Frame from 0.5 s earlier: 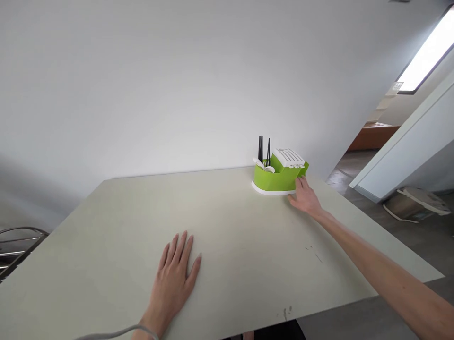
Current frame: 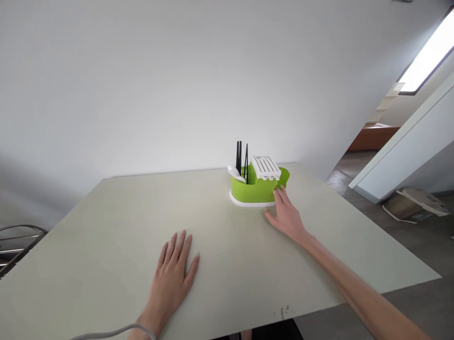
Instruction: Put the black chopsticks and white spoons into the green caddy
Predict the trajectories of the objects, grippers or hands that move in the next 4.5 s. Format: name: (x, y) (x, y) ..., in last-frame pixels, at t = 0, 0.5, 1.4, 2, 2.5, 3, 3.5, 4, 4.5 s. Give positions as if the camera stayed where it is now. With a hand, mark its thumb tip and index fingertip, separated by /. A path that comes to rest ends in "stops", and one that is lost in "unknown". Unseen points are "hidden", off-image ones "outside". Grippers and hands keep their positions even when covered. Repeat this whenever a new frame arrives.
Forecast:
green utensil caddy: (258, 185) (242, 201) stops
bunch of black chopsticks: (242, 163) (242, 163) (219, 180) (186, 138) (218, 236) (215, 259) (145, 247) (131, 258) (134, 265)
right hand: (269, 208)/(273, 188) (256, 229)/(259, 202) (287, 247)/(279, 240) (287, 248)/(279, 244) (267, 256)/(244, 257) (214, 279)/(218, 298) (240, 288)/(237, 287) (291, 254)/(283, 256) (293, 253)/(285, 254)

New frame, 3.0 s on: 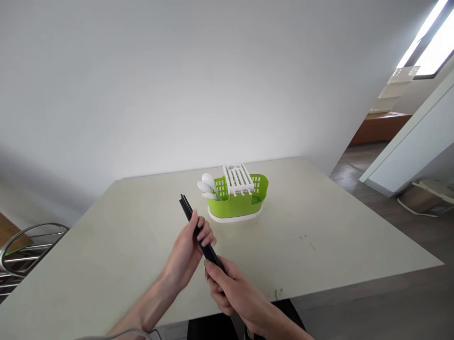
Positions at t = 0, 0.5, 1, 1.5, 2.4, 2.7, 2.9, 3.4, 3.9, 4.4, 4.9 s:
bunch of black chopsticks: (203, 240) (149, 235) (139, 246) (142, 252) stops
bunch of white spoons: (209, 187) (209, 187) (209, 187) (209, 187) (209, 187) (212, 182) (214, 180) (217, 180) (214, 177) (209, 170) (211, 169)
left hand: (202, 209)/(199, 228) (163, 214)/(159, 226) (149, 232)/(142, 233) (150, 242)/(147, 228) (208, 200)/(196, 177) (222, 185)/(217, 176) (223, 179)/(219, 175) (219, 175)/(219, 175) (216, 163)/(215, 164) (210, 152)/(212, 148) (209, 151)/(214, 146)
right hand: (205, 259)/(211, 277) (232, 270)/(231, 271) (282, 241)/(277, 245) (284, 241)/(279, 243) (283, 244)/(280, 245) stops

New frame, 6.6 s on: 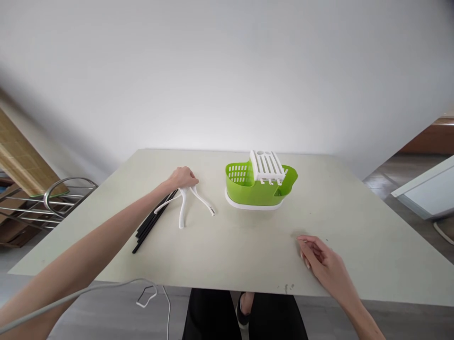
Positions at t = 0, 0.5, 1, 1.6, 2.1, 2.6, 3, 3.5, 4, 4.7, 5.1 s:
green utensil caddy: (260, 184) (260, 184) (260, 184) (260, 184) (260, 184) (260, 184) (260, 183) (242, 171) (201, 159) (197, 158) (197, 158)
bunch of white spoons: (186, 198) (194, 196) (191, 199) (189, 204) (194, 205) (201, 202) (201, 202) (201, 202) (201, 202) (201, 202) (193, 200)
left hand: (193, 184)/(194, 184) (199, 187)/(196, 186) (198, 187)/(196, 185) (209, 186)/(203, 185) (210, 187)/(205, 186) (204, 168)/(201, 170) (282, 189)/(281, 166) (253, 164)/(258, 156) (202, 149)/(205, 140) (198, 220)/(195, 218) (210, 219)/(201, 222)

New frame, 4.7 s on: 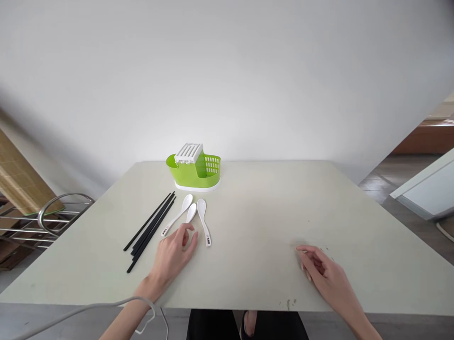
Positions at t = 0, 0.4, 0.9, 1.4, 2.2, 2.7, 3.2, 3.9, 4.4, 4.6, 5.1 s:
green utensil caddy: (194, 170) (194, 170) (194, 170) (194, 170) (194, 170) (197, 169) (201, 167) (208, 169) (218, 170) (224, 172) (249, 181)
bunch of white spoons: (190, 214) (190, 215) (189, 216) (187, 219) (183, 224) stops
left hand: (196, 234)/(193, 232) (209, 232)/(200, 236) (195, 236)/(188, 241) (183, 238)/(177, 242) (180, 187)/(175, 180) (195, 168)/(190, 152) (200, 168)/(195, 151) (212, 171)/(208, 152) (220, 176)/(221, 154) (224, 179)/(227, 155) (250, 198)/(260, 164)
right hand: (301, 253)/(297, 253) (300, 253)/(297, 253) (301, 252)/(297, 252) (302, 253)/(298, 253) (301, 254)/(296, 254) (301, 251)/(295, 251) (301, 252)/(293, 251) (322, 194)/(352, 170) stops

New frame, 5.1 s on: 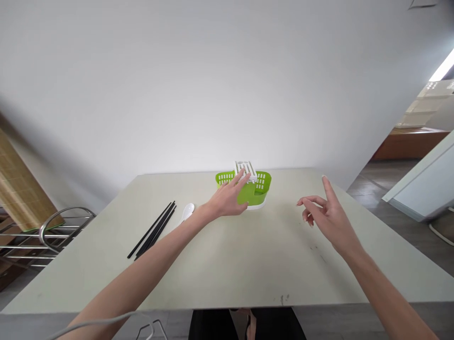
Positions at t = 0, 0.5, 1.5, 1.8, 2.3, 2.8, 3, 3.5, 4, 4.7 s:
green utensil caddy: (243, 188) (245, 189) (246, 189) (251, 187) (255, 186) stops
bunch of white spoons: (187, 214) (187, 214) (186, 222) (187, 222) (187, 223) (186, 224) (187, 224) (203, 230) (214, 233) (212, 233)
left hand: (245, 203)/(252, 173) (221, 213)/(222, 190) (187, 240)/(190, 223) (187, 241)/(190, 225) (187, 241)/(190, 225) (187, 241)/(190, 226) (187, 241)/(191, 226) (204, 247)/(207, 231) (216, 249)/(217, 232) (214, 252)/(213, 231)
right hand: (302, 198)/(328, 176) (296, 200)/(318, 178) (267, 213)/(263, 194) (271, 211)/(267, 193) (275, 211)/(272, 191) (275, 212)/(273, 191) (277, 213)/(275, 191) (295, 205)/(301, 179) (307, 200)/(314, 174) (311, 175)/(320, 151)

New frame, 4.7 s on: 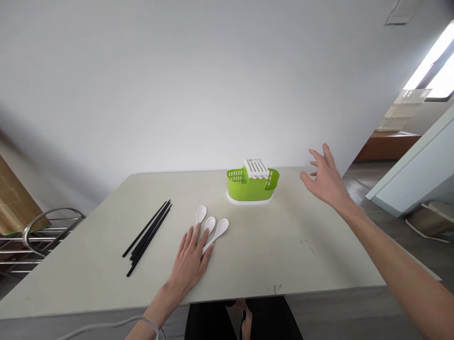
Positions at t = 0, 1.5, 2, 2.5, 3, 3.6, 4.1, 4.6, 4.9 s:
bunch of black chopsticks: (148, 234) (148, 234) (149, 234) (150, 237) (173, 239) (223, 239) (232, 243) stops
bunch of white spoons: (208, 230) (265, 232) (265, 235) (263, 235) (263, 234) (271, 229) (284, 228) stops
left hand: (210, 249)/(210, 229) (274, 253)/(265, 231) (175, 233)/(166, 218) (160, 239)/(153, 225) (183, 248)/(176, 230) (237, 250)/(224, 227) (244, 269)/(244, 233) (245, 274)/(246, 238) (247, 306)/(247, 245)
right hand: (301, 173)/(309, 151) (297, 238)/(291, 237) (285, 245)/(286, 239) (272, 243)/(275, 230) (266, 251)/(263, 230) (255, 250)/(252, 227) (273, 250)/(266, 228) (276, 249)/(267, 229) (278, 252)/(268, 230)

